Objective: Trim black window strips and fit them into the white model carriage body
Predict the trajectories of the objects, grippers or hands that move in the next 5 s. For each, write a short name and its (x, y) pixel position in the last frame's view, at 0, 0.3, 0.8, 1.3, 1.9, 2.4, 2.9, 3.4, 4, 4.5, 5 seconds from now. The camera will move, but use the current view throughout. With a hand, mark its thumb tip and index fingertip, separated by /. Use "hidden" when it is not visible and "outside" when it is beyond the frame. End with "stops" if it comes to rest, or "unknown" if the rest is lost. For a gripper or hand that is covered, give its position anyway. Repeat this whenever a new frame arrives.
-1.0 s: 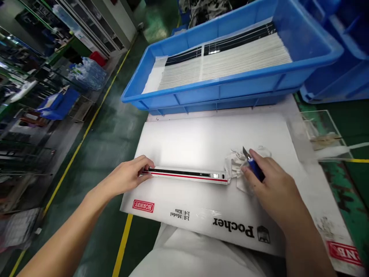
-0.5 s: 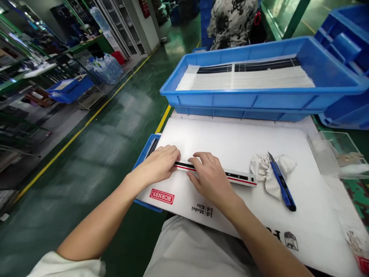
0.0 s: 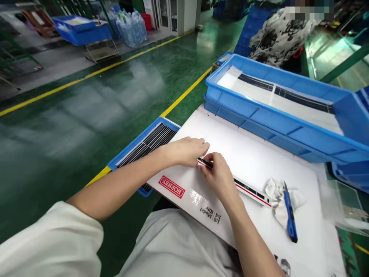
white model carriage body with red stripe: (226, 179) (230, 179) (234, 176) (228, 173) (223, 174) (225, 177) (227, 176) (223, 178) (222, 178) (223, 175) (221, 173)
black window strip: (232, 180) (212, 166) (212, 167) (211, 167) (204, 170) (204, 171) (206, 171) (204, 171) (205, 171) (223, 175) (291, 168)
left hand: (198, 158)/(201, 157) (198, 159)/(199, 157) (199, 163)/(201, 161) (196, 166)/(198, 156) (196, 172)/(194, 160) (196, 171)/(193, 161) (195, 172)/(193, 161) (195, 171)/(192, 161) (194, 173)/(192, 164) (195, 174)/(192, 163) (206, 180)/(205, 162)
right hand: (199, 162)/(203, 158) (200, 163)/(204, 158) (200, 163)/(204, 159) (198, 164)/(203, 160) (201, 173)/(198, 168) (202, 173)/(199, 169) (201, 171)/(197, 167) (201, 173)/(197, 169) (200, 172)/(196, 168) (214, 173)/(213, 174) (272, 168)/(271, 164)

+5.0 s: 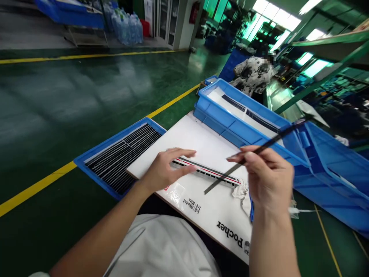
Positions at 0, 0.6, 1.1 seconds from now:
white model carriage body with red stripe: (205, 172) (199, 176) (199, 176)
black window strip: (255, 152) (183, 96) (144, 138)
left hand: (196, 169)/(196, 155) (155, 137)/(156, 133) (149, 142)/(147, 140)
right hand: (245, 152)/(244, 151) (174, 99)/(173, 94) (181, 136)/(175, 125)

